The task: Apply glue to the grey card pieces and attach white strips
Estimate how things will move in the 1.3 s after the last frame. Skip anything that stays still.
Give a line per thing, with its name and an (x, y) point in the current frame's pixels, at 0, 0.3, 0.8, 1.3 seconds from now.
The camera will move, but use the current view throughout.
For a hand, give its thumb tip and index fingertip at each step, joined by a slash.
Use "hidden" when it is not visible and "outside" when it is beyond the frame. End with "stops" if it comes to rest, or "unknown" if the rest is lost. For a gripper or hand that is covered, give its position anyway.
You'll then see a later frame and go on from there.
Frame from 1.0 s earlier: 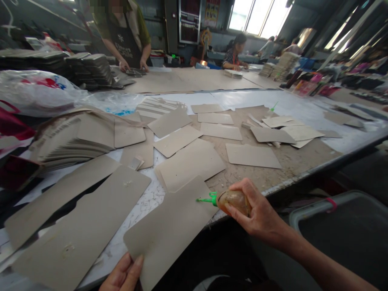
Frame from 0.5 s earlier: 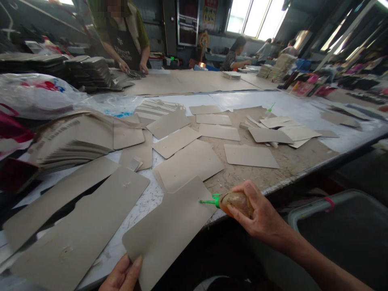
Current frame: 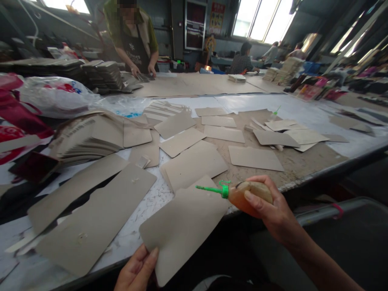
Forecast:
glue bottle with green nozzle: (249, 195) (221, 214) (192, 230) (191, 227)
grey card piece with tab: hidden (190, 233) (183, 239) (182, 238)
right hand: (245, 193)/(248, 186) (219, 215)/(222, 202) (191, 234)/(188, 221) (191, 232)/(186, 222)

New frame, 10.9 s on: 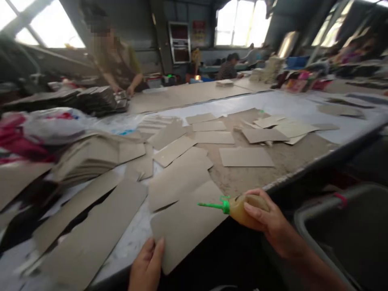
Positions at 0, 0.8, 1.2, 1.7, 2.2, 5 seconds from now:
glue bottle with green nozzle: (246, 210) (198, 224) (200, 223) (195, 229) (191, 226) (239, 207)
right hand: (246, 202)/(247, 198) (196, 226)/(197, 214) (201, 227)/(198, 216) (196, 233)/(191, 224) (196, 230)/(186, 222) (239, 211)/(237, 202)

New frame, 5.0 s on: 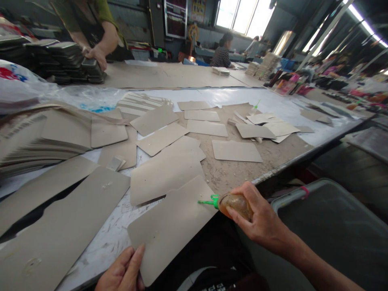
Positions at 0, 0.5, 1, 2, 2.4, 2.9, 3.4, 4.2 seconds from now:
glue bottle with green nozzle: (234, 205) (238, 202) (185, 233) (191, 222) (210, 207) (225, 194) (217, 202) (187, 229)
grey card piece with tab: hidden hidden (168, 236) (170, 237) (173, 236) (177, 235) (176, 235) (168, 242)
right hand: (233, 209)/(233, 200) (235, 202)/(238, 192) (186, 236)/(184, 222) (194, 225)/(187, 215) (210, 208)/(207, 199) (222, 194)/(225, 185) (215, 202)/(217, 193) (187, 232)/(185, 220)

